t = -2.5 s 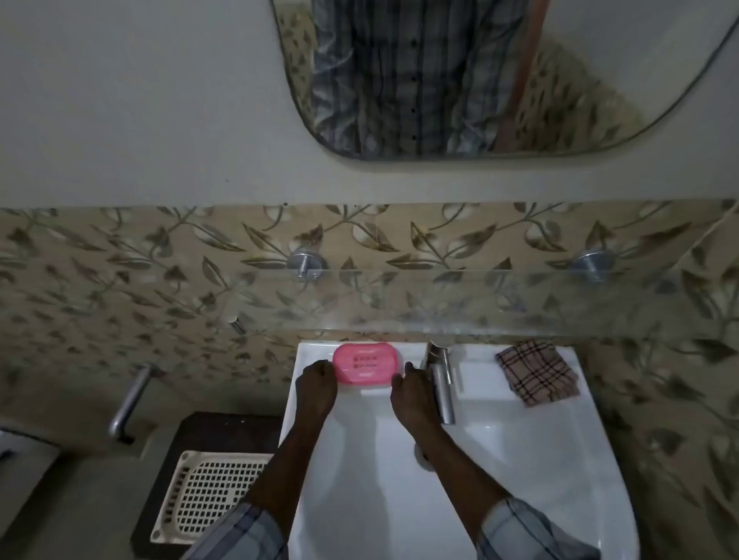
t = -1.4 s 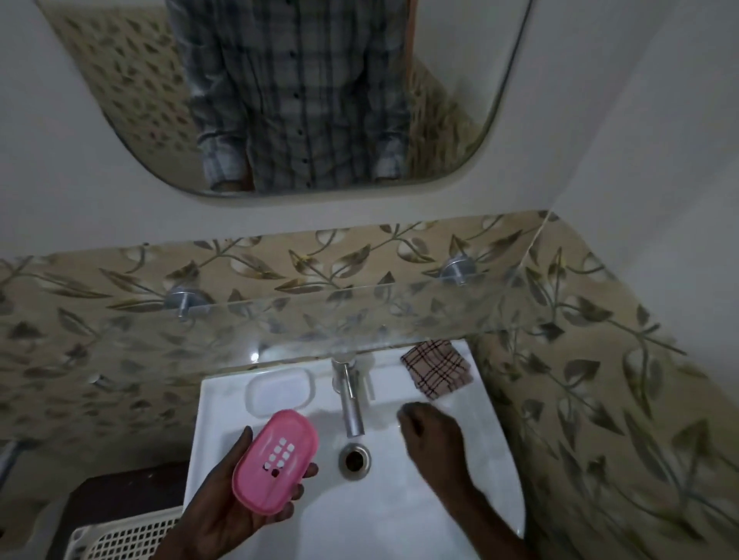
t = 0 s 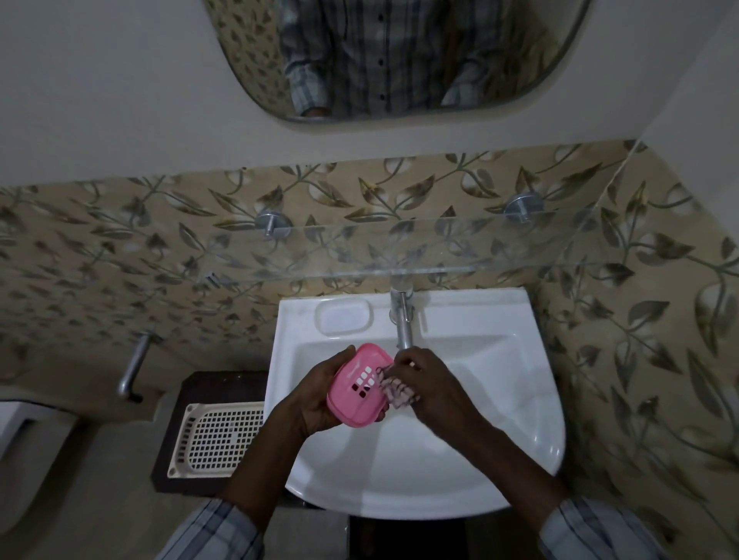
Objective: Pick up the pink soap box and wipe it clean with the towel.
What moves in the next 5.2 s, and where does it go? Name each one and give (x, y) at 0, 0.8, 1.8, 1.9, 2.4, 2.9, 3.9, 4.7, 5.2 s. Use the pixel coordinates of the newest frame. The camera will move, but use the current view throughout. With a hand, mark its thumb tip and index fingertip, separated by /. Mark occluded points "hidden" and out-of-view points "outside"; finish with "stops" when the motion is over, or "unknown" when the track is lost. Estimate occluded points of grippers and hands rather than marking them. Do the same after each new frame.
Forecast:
pink soap box: (361, 384) (370, 380) (372, 357) (371, 366) (370, 349) (372, 344) (370, 367) (363, 357) (371, 381)
checked towel: (400, 388) (388, 383) (360, 392) (392, 381) (381, 393) (374, 385) (386, 348) (392, 400) (372, 383)
left hand: (359, 351)/(384, 373) (371, 349)/(400, 370) (365, 329)/(393, 352) (366, 329)/(395, 353) (363, 318)/(389, 338) (362, 314)/(391, 337) (353, 336)/(383, 343) (352, 327)/(379, 341) (361, 339)/(387, 352)
right hand: (397, 393)/(380, 378) (383, 386)/(369, 374) (380, 393)/(367, 372) (399, 388)/(383, 364) (386, 387)/(367, 365) (386, 394)/(366, 366) (384, 337)/(380, 324) (377, 389)/(371, 377) (377, 356)/(371, 346)

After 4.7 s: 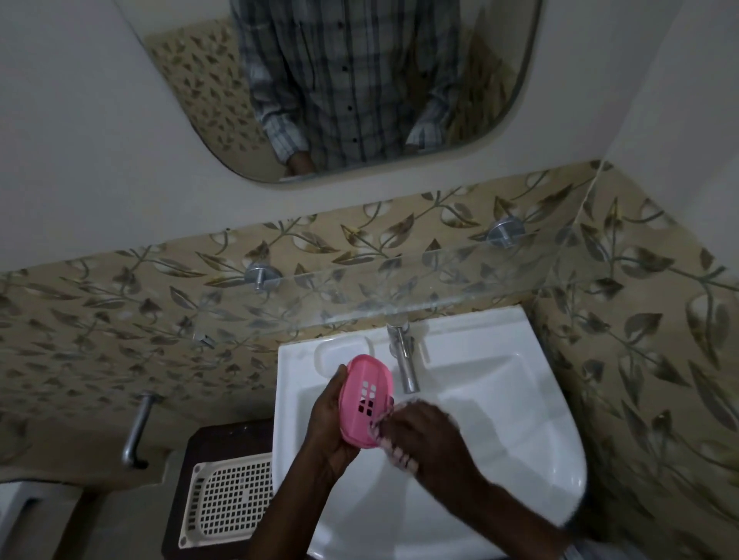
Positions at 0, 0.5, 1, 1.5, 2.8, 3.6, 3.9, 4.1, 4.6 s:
pink soap box: (366, 401) (377, 426) (364, 408) (380, 414) (355, 402) (367, 386) (370, 386) (366, 387) (346, 394)
checked towel: (400, 445) (377, 430) (399, 416) (399, 375) (378, 370) (413, 437) (415, 429) (416, 422) (412, 413)
left hand: (351, 371)/(380, 382) (362, 383)/(389, 392) (348, 378)/(378, 386) (363, 381)/(392, 383) (341, 369)/(374, 371) (333, 374)/(362, 372) (341, 373)/(340, 360) (380, 374)/(332, 366) (337, 370)/(365, 380)
right hand: (383, 435)/(376, 423) (379, 399)/(372, 390) (396, 413)/(386, 398) (406, 373)/(392, 349) (379, 365)/(378, 344) (403, 414)/(408, 392) (400, 408)/(411, 388) (393, 412)/(402, 397) (409, 398)/(407, 380)

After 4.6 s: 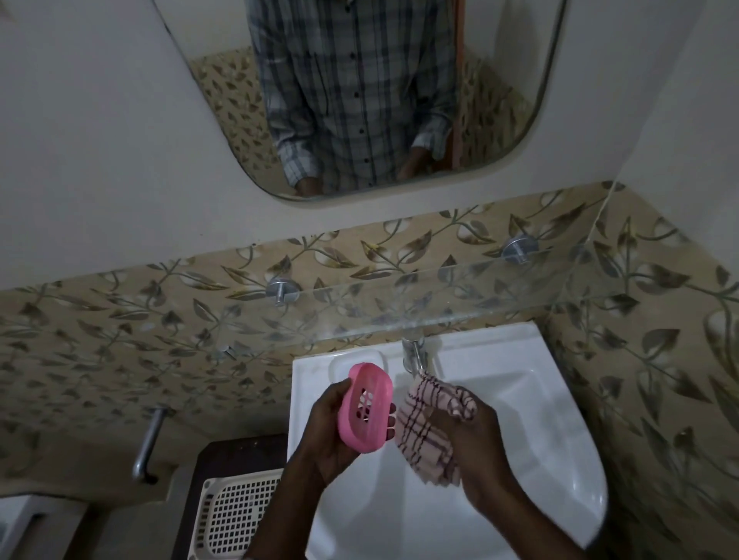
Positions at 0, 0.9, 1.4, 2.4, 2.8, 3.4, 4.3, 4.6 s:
pink soap box: (365, 408) (366, 408) (379, 412) (372, 392) (372, 401) (375, 426) (378, 417) (372, 402)
checked towel: (432, 427) (404, 385) (416, 386) (394, 426) (393, 416) (378, 452) (420, 402) (384, 440)
left hand: (357, 383)/(382, 394) (363, 380)/(393, 388) (370, 386)/(397, 389) (368, 382)/(383, 382) (345, 394)/(381, 378) (362, 404)/(397, 401) (369, 401)/(391, 389) (362, 414)/(382, 421)
right hand: (428, 412)/(426, 393) (399, 411)/(387, 412) (412, 404)/(405, 408) (389, 402)/(384, 395) (374, 426)/(388, 411) (387, 474)/(356, 453) (412, 426)/(398, 421) (374, 417)/(374, 410)

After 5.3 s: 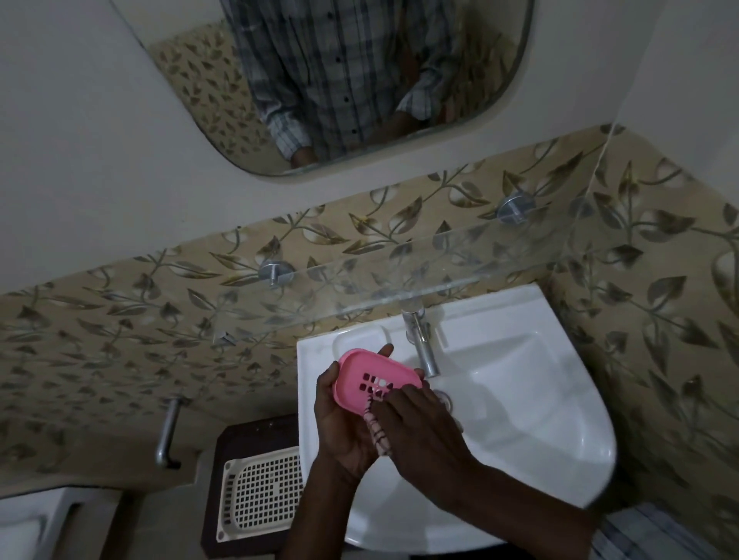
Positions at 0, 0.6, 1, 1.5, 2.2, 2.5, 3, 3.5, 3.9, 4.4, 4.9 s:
pink soap box: (374, 384) (360, 408) (372, 387) (375, 379) (377, 393) (372, 384) (362, 383) (359, 370) (366, 396) (368, 400) (371, 381)
checked towel: (380, 424) (377, 412) (421, 388) (371, 399) (391, 431) (392, 422) (410, 389) (445, 354) (376, 386) (396, 381) (412, 358)
left hand: (347, 365)/(391, 360) (362, 377)/(398, 369) (356, 365)/(386, 354) (326, 377)/(376, 352) (368, 362)/(402, 376) (355, 353)/(396, 367) (344, 359)/(384, 360) (342, 345)/(386, 352) (358, 358)/(395, 363) (372, 357)/(398, 362) (351, 358)/(364, 335)
right hand: (387, 426)/(380, 417) (371, 392)/(369, 383) (408, 412)/(393, 406) (356, 414)/(363, 372) (404, 426)/(382, 420) (402, 414)/(390, 414) (424, 386)/(404, 377) (439, 334)/(441, 325) (394, 400)/(370, 377) (405, 387)/(389, 379) (415, 347)/(408, 335)

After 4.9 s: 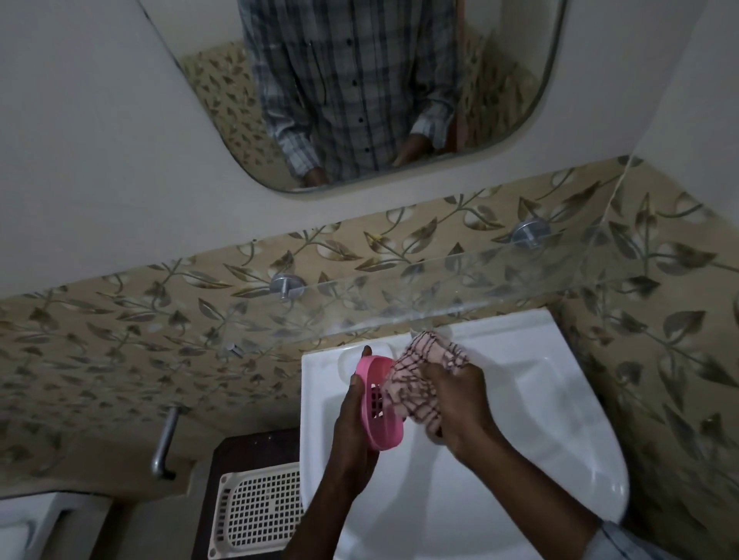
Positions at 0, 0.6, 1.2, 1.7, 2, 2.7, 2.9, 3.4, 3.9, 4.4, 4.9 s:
pink soap box: (379, 402) (378, 404) (386, 421) (378, 409) (384, 417) (380, 401) (376, 392) (383, 391) (390, 382) (372, 391) (373, 406)
checked towel: (421, 380) (458, 377) (389, 397) (416, 402) (403, 385) (410, 366) (408, 392) (423, 389) (425, 359) (410, 382) (414, 370)
left hand: (359, 377)/(373, 353) (386, 394)/(386, 379) (383, 397)/(395, 406) (380, 391)/(378, 380) (395, 397)/(391, 391) (374, 382)/(383, 398) (373, 380)/(377, 391) (372, 381)/(377, 391) (379, 366)/(380, 364) (371, 391)/(336, 391) (347, 371)/(398, 390)
right hand: (425, 369)/(419, 356) (446, 369)/(449, 344) (408, 407)/(388, 370) (412, 404)/(398, 380) (406, 388)/(392, 367) (399, 380)/(402, 361) (405, 401)/(401, 385) (420, 389)/(416, 385) (412, 374)/(417, 363) (392, 394)/(404, 384) (408, 389)/(392, 369)

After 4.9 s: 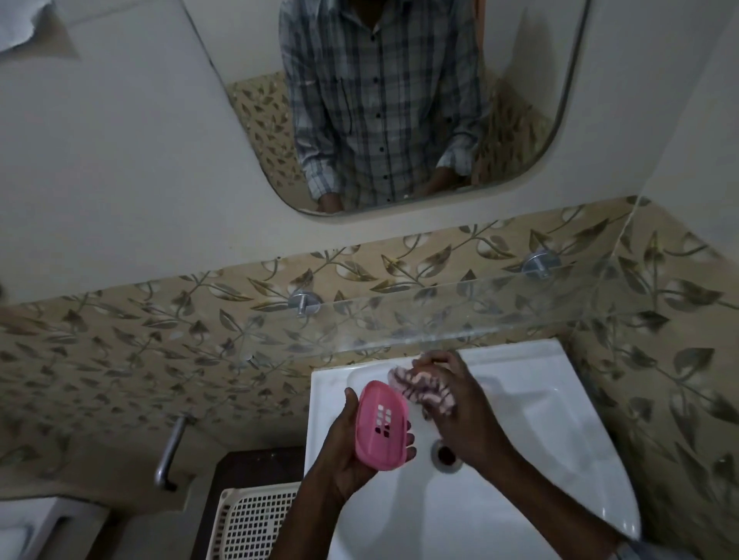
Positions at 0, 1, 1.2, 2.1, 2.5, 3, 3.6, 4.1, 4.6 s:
pink soap box: (381, 425) (399, 432) (397, 422) (387, 418) (384, 429) (397, 433) (389, 413) (391, 414) (365, 414)
checked towel: (424, 390) (410, 403) (419, 467) (410, 442) (410, 411) (419, 422) (406, 417) (432, 440) (461, 432)
left hand: (357, 389)/(406, 411) (384, 397)/(401, 387) (384, 402)/(388, 378) (362, 396)/(396, 401) (362, 400)/(390, 400) (371, 404)/(389, 389) (356, 390)/(390, 391) (373, 396)/(363, 377) (350, 388)/(387, 390)
right hand: (416, 409)/(402, 388) (406, 424)/(410, 416) (411, 440)/(415, 444) (420, 454)/(402, 419) (418, 428)/(397, 388) (420, 426)/(414, 425) (428, 450)/(405, 404) (417, 441)/(426, 418) (455, 418)/(454, 402)

